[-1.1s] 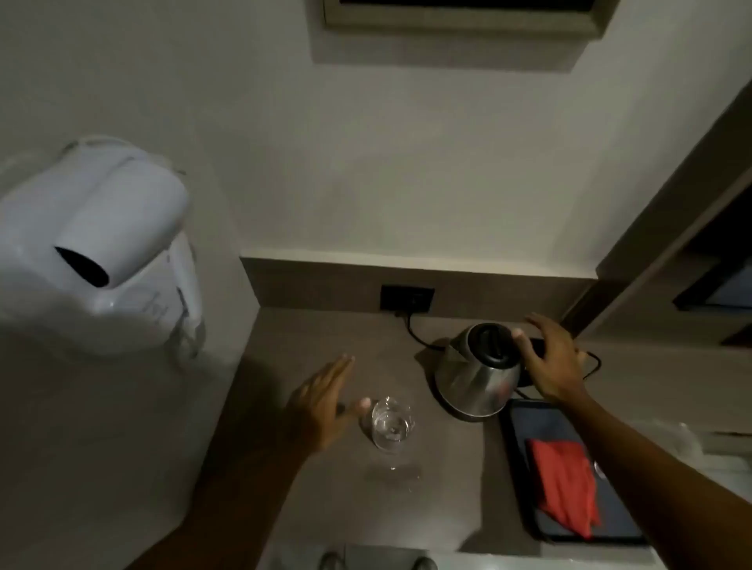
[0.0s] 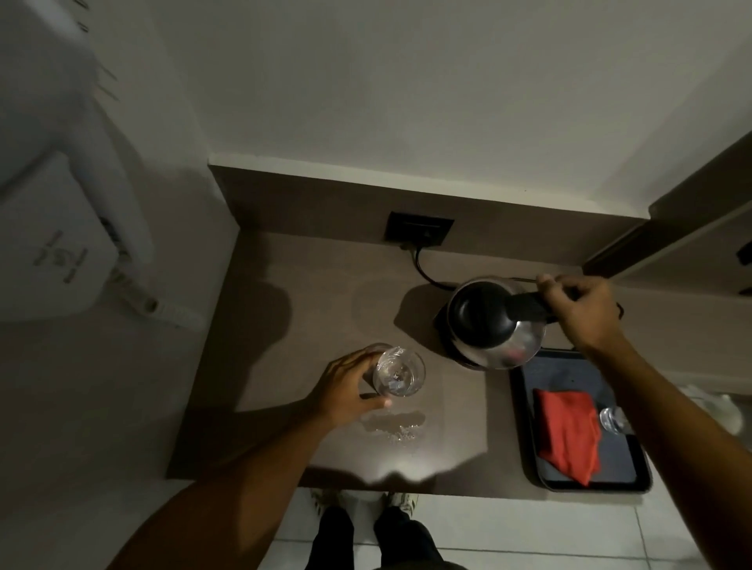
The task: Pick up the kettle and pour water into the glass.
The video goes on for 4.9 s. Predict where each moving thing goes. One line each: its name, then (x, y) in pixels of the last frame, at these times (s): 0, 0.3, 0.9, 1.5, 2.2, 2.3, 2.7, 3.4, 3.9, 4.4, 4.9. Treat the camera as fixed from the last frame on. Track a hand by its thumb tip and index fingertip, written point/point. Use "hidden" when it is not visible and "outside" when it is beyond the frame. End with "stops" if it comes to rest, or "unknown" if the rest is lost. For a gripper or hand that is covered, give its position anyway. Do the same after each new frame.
steel electric kettle: (495, 322) (485, 336) (474, 335) (478, 327) (487, 326) (487, 327) (489, 328) (485, 336) (481, 340) (490, 343) (501, 317)
right hand: (540, 276)/(536, 303) (506, 290)/(522, 316) (466, 306)/(505, 328) (457, 303)/(503, 321) (468, 293)/(519, 316) (467, 295)/(519, 318) (467, 293)/(522, 318) (454, 292)/(515, 318) (447, 301)/(505, 324) (521, 283)/(530, 317) (592, 288)/(575, 311)

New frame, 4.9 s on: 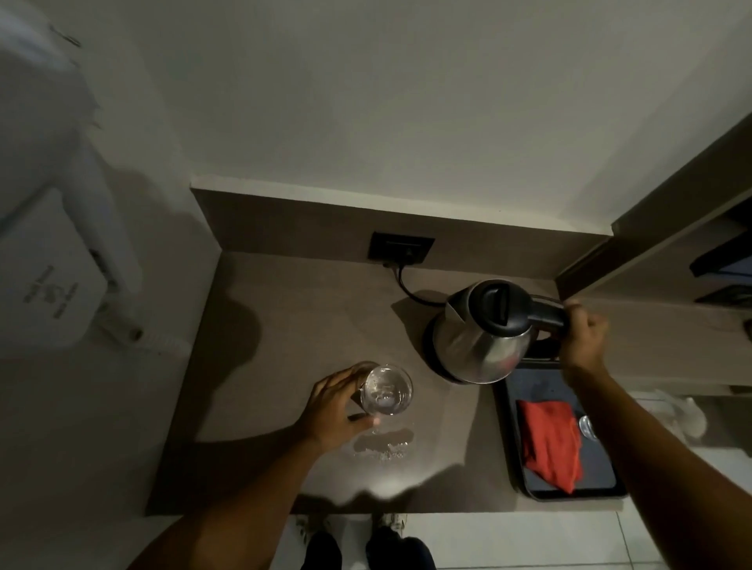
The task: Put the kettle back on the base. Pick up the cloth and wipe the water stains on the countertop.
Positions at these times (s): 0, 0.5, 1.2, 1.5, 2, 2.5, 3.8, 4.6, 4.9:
red cloth: (551, 443) (551, 443) (551, 443) (551, 434) (541, 418) (458, 414) (326, 430) (442, 433) (382, 447)
left hand: (380, 422)/(372, 371) (380, 420)/(371, 372) (381, 422)/(373, 372) (382, 422)/(372, 371) (369, 420)/(361, 365) (299, 400)/(283, 357) (291, 401)/(282, 360) stops
right hand: (567, 302)/(552, 324) (561, 304)/(545, 318) (578, 316)/(574, 315) (521, 431)/(546, 407) (531, 429)/(539, 404) (445, 433)/(457, 405) (307, 471)/(312, 430) (421, 464)/(434, 431) (362, 486)/(378, 440)

